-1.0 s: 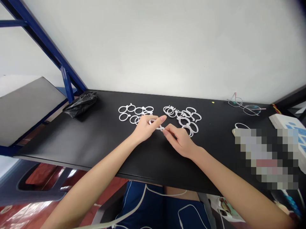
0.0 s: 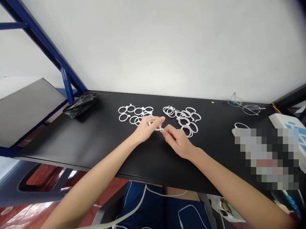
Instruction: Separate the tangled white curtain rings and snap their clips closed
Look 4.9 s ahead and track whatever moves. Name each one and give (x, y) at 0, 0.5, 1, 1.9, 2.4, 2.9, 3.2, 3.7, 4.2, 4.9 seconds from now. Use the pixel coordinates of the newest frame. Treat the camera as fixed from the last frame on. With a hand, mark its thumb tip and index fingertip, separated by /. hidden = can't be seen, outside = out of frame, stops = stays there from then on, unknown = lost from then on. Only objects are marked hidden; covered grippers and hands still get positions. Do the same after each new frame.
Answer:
white curtain ring: (167, 110) (167, 110) (167, 110) (168, 111) (168, 117) (171, 119) (169, 120) (167, 115) (166, 121) (161, 121)
left hand: (164, 117)/(157, 130) (172, 133)/(162, 132) (159, 119)/(159, 119) (154, 118)/(155, 118) (154, 117)/(156, 116) (157, 118)/(159, 117) (158, 118)/(160, 118) (167, 121)/(169, 115) (170, 126)/(172, 118) (168, 121)/(166, 121)
right hand: (164, 132)/(168, 139) (167, 127)/(170, 133) (167, 125)/(170, 132) (166, 126)/(167, 111) (169, 125)/(167, 120) (171, 122)/(171, 124) (174, 120)/(172, 122) (170, 124)/(167, 123) (175, 121)/(172, 115) (169, 125)/(166, 124)

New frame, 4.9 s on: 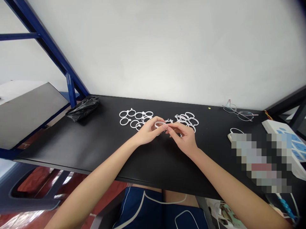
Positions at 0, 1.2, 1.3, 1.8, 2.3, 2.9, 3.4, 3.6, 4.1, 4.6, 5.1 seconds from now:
left hand: (167, 126)/(166, 125) (166, 125)/(162, 131) (166, 125)/(162, 131) (165, 124)/(162, 131) (161, 126)/(159, 133) (163, 125)/(161, 132) (162, 133)/(157, 130) (161, 132)/(158, 129) (161, 132)/(158, 127) (161, 132)/(160, 125) (164, 131)/(163, 125)
right hand: (168, 129)/(165, 128) (165, 130)/(162, 128) (164, 130)/(162, 128) (166, 129)/(163, 129) (166, 130)/(170, 139) (166, 129)/(169, 138) (168, 131)/(166, 130) (169, 131)/(166, 131) (169, 129)/(167, 129) (171, 129)/(167, 130) (171, 127)/(168, 127)

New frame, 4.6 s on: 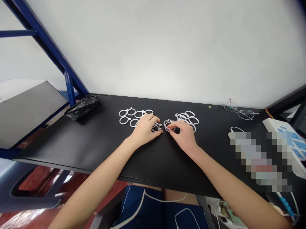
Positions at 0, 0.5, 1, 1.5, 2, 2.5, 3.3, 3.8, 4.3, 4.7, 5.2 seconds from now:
white curtain ring: (169, 125) (170, 121) (166, 123) (173, 117) (169, 118) (164, 120) (166, 124) (165, 124) (164, 124) (165, 124) (160, 120)
white curtain ring: hidden hidden (167, 120) (168, 128) (168, 132) stops
left hand: (161, 131)/(160, 124) (164, 130)/(162, 124) (163, 129)/(167, 125) (165, 135)/(172, 126) (164, 130)/(170, 126) (165, 120)/(168, 125) (169, 129)/(164, 128) (169, 125)/(167, 125) (168, 125)/(168, 122) (168, 126)/(170, 124) (164, 123)/(163, 118)
right hand: (171, 128)/(167, 128) (171, 126)/(168, 126) (168, 128)/(166, 130) (174, 123)/(174, 124) (172, 125)/(172, 124) (166, 130)/(165, 130) (173, 121)/(171, 120) (171, 121)/(171, 122) (174, 120)/(170, 121) (173, 120)/(171, 123) (169, 125)/(168, 123)

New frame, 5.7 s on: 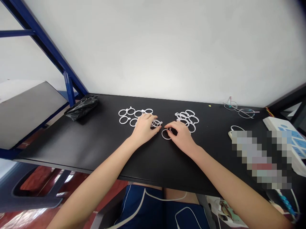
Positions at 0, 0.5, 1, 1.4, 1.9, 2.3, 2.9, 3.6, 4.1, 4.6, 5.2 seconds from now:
white curtain ring: (167, 134) (167, 130) (168, 127) (165, 122) (163, 120) (163, 121) (162, 121) (162, 121) (159, 124) stops
white curtain ring: hidden hidden hidden hidden hidden hidden (190, 128) (190, 128) (183, 132) stops
left hand: (160, 126)/(159, 119) (161, 126)/(161, 119) (171, 134)/(173, 120) (169, 127)/(168, 116) (164, 119)/(167, 117) (165, 121)/(168, 119) (166, 122)/(167, 121) (166, 124)/(166, 119) (162, 129)/(160, 121) stops
right hand: (168, 130)/(164, 130) (172, 126)/(168, 128) (172, 122)/(172, 123) (172, 120)/(173, 118) (172, 121)/(170, 128) (173, 123)/(171, 130) (171, 124)/(171, 132) (171, 123)/(170, 130) (179, 119)/(180, 115) (183, 117)/(184, 115) (180, 119)/(179, 118)

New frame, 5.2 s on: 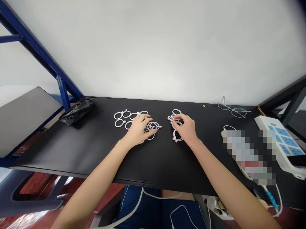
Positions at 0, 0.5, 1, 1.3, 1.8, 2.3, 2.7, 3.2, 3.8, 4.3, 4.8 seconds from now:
white curtain ring: (177, 114) (178, 114) (180, 113) (184, 107) (163, 120) (159, 128) (158, 128) (158, 129) (147, 119) hidden hidden
left hand: (156, 130)/(154, 121) (155, 128)/(154, 121) (155, 127)/(154, 121) (154, 126)/(154, 121) (165, 120)/(169, 112) (160, 124)/(163, 132) (160, 125)/(156, 135) (160, 126)/(156, 136) (150, 114)/(149, 123) (157, 122)/(154, 124) (158, 123)/(154, 125)
right hand: (174, 121)/(173, 120) (175, 118)/(175, 117) (179, 117)/(177, 117) (183, 116)/(180, 112) (164, 127)/(164, 126) (166, 129)/(166, 135) (165, 128)/(168, 137) (165, 129)/(167, 138) (181, 117)/(176, 125) (174, 121)/(170, 122) (173, 121)/(169, 121)

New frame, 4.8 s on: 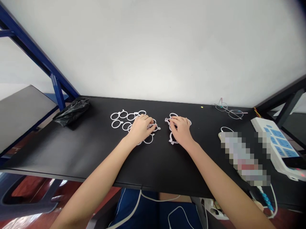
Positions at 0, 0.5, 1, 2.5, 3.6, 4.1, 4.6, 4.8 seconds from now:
white curtain ring: (171, 123) (163, 116) (158, 124) (159, 125) (159, 125) (157, 123) (155, 125) (155, 126)
left hand: (156, 124)/(152, 127) (161, 127)/(162, 114) (160, 127)/(162, 126) (165, 129)/(163, 125) (163, 124)/(164, 130) (164, 126)/(158, 123) (161, 129)/(158, 122) (160, 129)/(157, 123)
right hand: (171, 122)/(167, 122) (162, 129)/(159, 122) (162, 130)/(159, 126) (168, 124)/(167, 125) (168, 123)/(170, 131) (177, 118)/(176, 118) (168, 125)/(167, 122) (169, 124)/(168, 122)

